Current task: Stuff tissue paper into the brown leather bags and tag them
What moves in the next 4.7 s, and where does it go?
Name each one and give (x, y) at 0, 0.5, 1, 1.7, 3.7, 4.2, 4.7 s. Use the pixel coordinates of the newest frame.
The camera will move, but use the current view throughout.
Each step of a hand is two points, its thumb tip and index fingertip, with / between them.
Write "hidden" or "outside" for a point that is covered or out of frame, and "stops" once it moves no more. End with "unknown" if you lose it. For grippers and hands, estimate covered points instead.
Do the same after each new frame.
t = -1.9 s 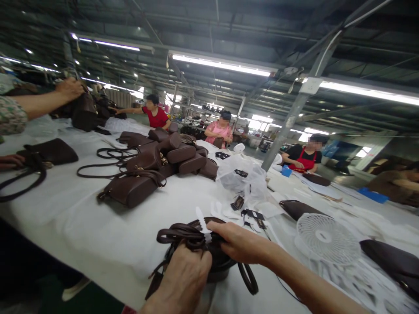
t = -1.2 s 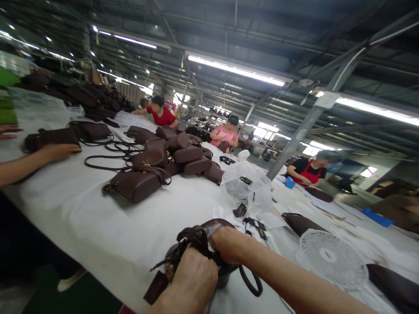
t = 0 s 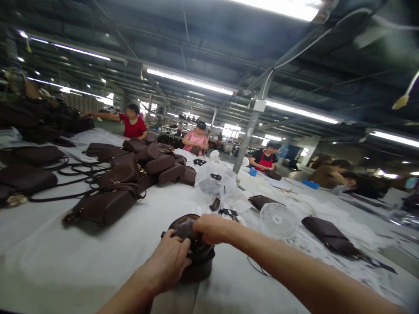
brown leather bag: (191, 249) (195, 254) (197, 249) (198, 249) (216, 285) (211, 278) (207, 272)
left hand: (188, 260)/(188, 255) (184, 231)/(182, 239) (213, 250)/(214, 237) (209, 244)/(217, 221) (196, 261)/(199, 268) unknown
right hand: (205, 237)/(199, 240) (200, 219)/(188, 216) (215, 217)/(202, 209) (218, 247)/(214, 223) (239, 272)/(241, 272) unknown

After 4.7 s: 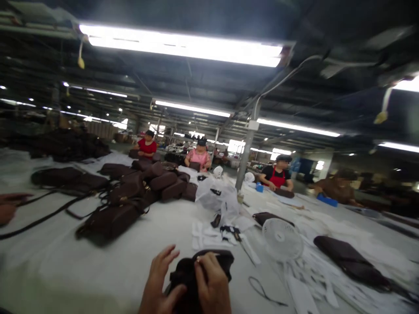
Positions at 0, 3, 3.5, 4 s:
brown leather bag: (196, 279) (206, 272) (202, 268) (198, 264)
left hand: (178, 283)/(179, 254) (201, 283)/(205, 270) unknown
right hand: (197, 266)/(193, 272) (211, 271)/(204, 260) unknown

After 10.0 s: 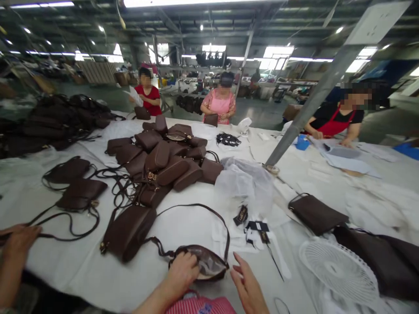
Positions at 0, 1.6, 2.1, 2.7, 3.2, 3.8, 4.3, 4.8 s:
black hang tag with cord: hidden (274, 255) (244, 276) (192, 293) (169, 293) (170, 289) (170, 276) (178, 280)
right hand: (235, 270)/(234, 256) (271, 241)/(272, 246) (256, 274)/(262, 278) (203, 274)/(211, 291) (163, 290)/(165, 302) (167, 308)/outside (168, 269)/(169, 282) (172, 252)/(180, 257)

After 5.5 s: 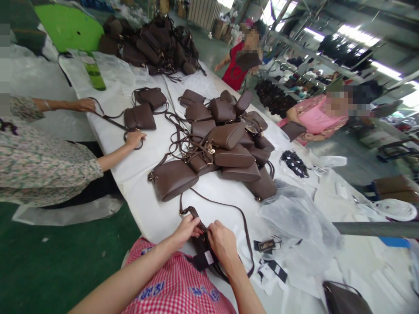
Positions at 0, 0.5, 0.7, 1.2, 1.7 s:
left hand: (202, 218)/(200, 221) (201, 234)/(206, 229) (202, 234)/(208, 228) (202, 234)/(207, 230) (194, 228)/(200, 227)
right hand: (212, 229)/(210, 234) (208, 228)/(207, 231) (209, 229)/(207, 229) (212, 228)/(209, 219) (206, 233)/(202, 229)

